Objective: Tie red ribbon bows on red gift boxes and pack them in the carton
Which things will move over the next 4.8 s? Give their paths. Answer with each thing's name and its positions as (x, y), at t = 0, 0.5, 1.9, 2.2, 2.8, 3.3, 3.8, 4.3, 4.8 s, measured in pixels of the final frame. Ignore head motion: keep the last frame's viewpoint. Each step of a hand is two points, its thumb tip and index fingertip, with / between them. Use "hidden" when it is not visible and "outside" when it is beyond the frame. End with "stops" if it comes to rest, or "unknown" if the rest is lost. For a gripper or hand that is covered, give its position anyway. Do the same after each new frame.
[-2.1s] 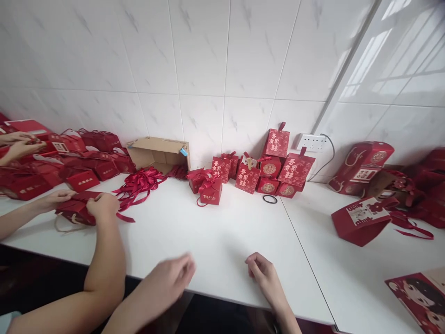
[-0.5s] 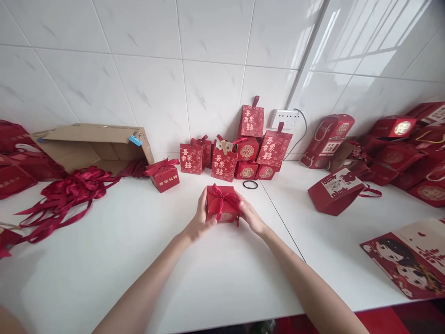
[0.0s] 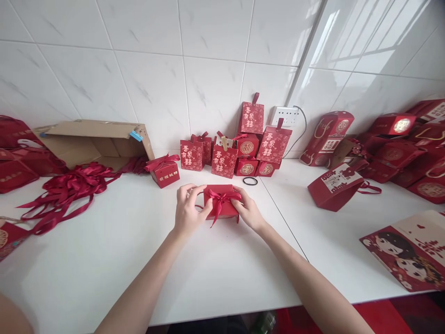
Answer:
left hand: (208, 198)/(205, 186) (206, 198)/(208, 194) (205, 199)/(204, 209) (208, 199)/(202, 211) (216, 202)/(216, 202) (216, 206)/(217, 207) stops
right hand: (232, 198)/(229, 187) (229, 202)/(225, 189) (228, 202)/(224, 189) (228, 202)/(224, 189) (238, 205)/(236, 211) (201, 231)/(202, 249) (208, 251)/(218, 266) (230, 212)/(239, 221) (231, 217)/(240, 223)

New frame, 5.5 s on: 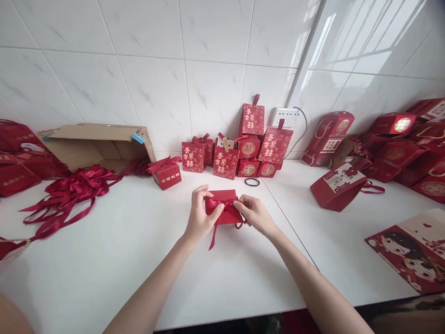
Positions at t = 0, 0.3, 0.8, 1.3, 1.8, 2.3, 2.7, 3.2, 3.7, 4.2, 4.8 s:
left hand: (219, 203)/(213, 199) (212, 199)/(210, 207) (210, 199)/(207, 207) (208, 199)/(205, 207) (210, 203)/(205, 208) (204, 194)/(204, 189) (217, 202)/(210, 190) (218, 206)/(218, 205) (219, 205)/(219, 204) (217, 209)/(220, 205) (222, 210)/(223, 207)
right hand: (232, 201)/(240, 211) (233, 200)/(241, 208) (234, 201)/(242, 208) (238, 202)/(247, 207) (235, 198)/(238, 206) (230, 208)/(236, 207) (229, 214)/(233, 217) (208, 229)/(215, 245) stops

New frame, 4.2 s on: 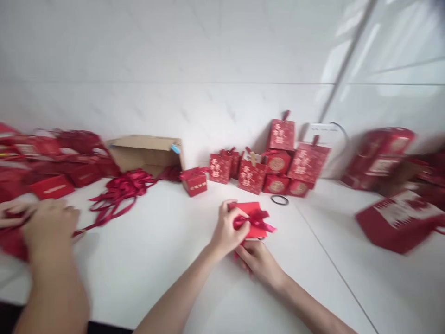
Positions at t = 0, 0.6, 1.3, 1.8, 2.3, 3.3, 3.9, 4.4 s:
right hand: (232, 243)/(241, 262) (233, 242)/(239, 262) (231, 244)/(236, 262) (256, 228)/(267, 250) (262, 220)/(269, 231) (260, 235)/(272, 241) (228, 251)/(235, 262) (224, 252)/(225, 273)

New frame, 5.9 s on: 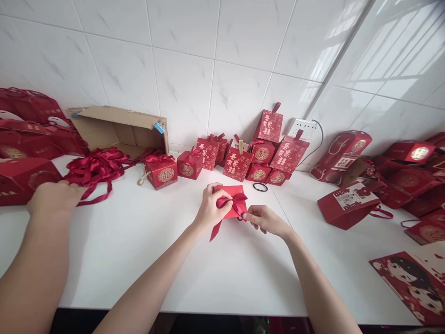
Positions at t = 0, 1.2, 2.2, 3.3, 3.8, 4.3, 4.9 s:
red gift box with ribbon bow and red cord handles: (231, 201) (231, 209) (232, 211) (244, 230) (246, 233) (246, 235) (245, 240)
left hand: (229, 202)/(231, 201) (228, 205)/(216, 204) (216, 204)/(212, 216) (230, 219)/(219, 230) (243, 234)/(234, 222) (240, 237)/(230, 243) (223, 268)/(221, 285)
right hand: (241, 215)/(247, 222) (242, 209)/(249, 221) (246, 208)/(250, 219) (244, 265)/(254, 209) (243, 258)/(255, 212) (243, 259)/(254, 217) (245, 266)/(255, 222)

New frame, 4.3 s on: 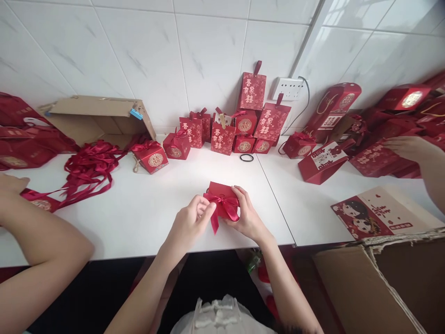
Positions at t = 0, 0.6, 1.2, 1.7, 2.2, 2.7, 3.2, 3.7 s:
red gift box with ribbon bow and red cord handles: (223, 201) (223, 205) (225, 208) (249, 210) (292, 219) (318, 225) (367, 252) outside
left hand: (215, 204)/(211, 208) (206, 225)/(205, 235) (210, 201)/(205, 199) (234, 208)/(228, 204) (295, 254)/(314, 260) (301, 226)/(310, 228) (302, 219)/(303, 223) (319, 238)/(329, 233)
right hand: (224, 218)/(230, 187) (226, 222)/(231, 191) (229, 223)/(236, 191) (247, 228)/(267, 192) (284, 236)/(339, 209) (305, 244)/(372, 215) (425, 273)/(361, 246) (434, 323)/outside

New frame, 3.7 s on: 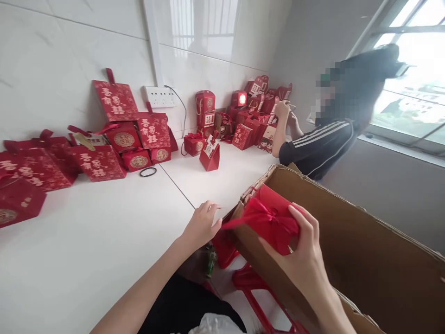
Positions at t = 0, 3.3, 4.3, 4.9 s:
red gift box with ribbon bow, gold emblem and tan cord: hidden (72, 272) (109, 251) (110, 255)
left hand: (219, 218)/(224, 210) (78, 291)/(10, 288) (81, 285)/(72, 309) (63, 257)/(63, 278)
right hand: (264, 235)/(285, 207) (42, 333)/(37, 310) (125, 252)/(147, 254) (107, 226)/(129, 232)

